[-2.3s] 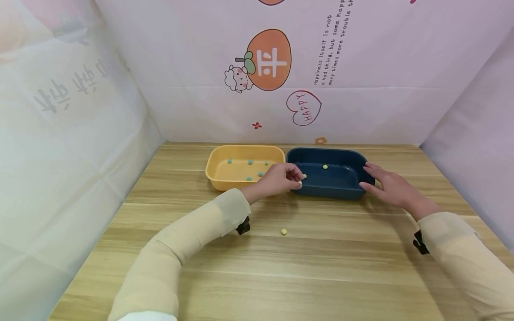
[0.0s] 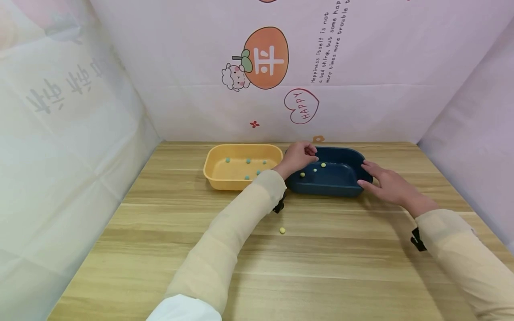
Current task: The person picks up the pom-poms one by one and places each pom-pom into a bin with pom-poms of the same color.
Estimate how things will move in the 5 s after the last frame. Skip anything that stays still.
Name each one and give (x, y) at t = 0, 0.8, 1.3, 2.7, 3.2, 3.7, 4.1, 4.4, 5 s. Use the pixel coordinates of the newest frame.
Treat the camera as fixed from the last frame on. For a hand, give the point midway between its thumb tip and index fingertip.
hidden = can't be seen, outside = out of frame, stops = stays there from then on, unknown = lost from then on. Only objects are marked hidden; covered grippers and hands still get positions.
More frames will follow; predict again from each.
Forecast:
left hand: (321, 155) (320, 157) (317, 165) (295, 219) (290, 230) stops

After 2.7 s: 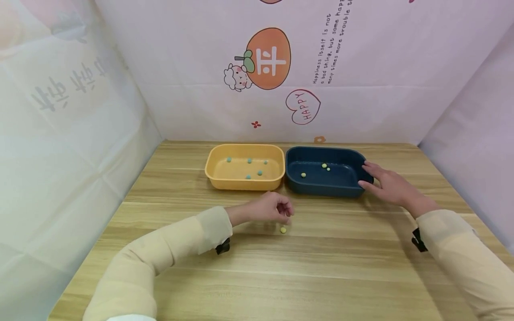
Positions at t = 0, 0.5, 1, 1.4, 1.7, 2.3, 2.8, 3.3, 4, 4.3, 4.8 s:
larger yellow pom-pom: (283, 230) (283, 230) (284, 229) (283, 229) (283, 228) (284, 229) (286, 221) (291, 199) (300, 173) (303, 164) (309, 160)
left hand: (296, 219) (291, 229) (291, 232) (290, 232) (290, 232) (290, 232) (292, 224) (298, 201) (307, 175) (310, 166) (316, 161)

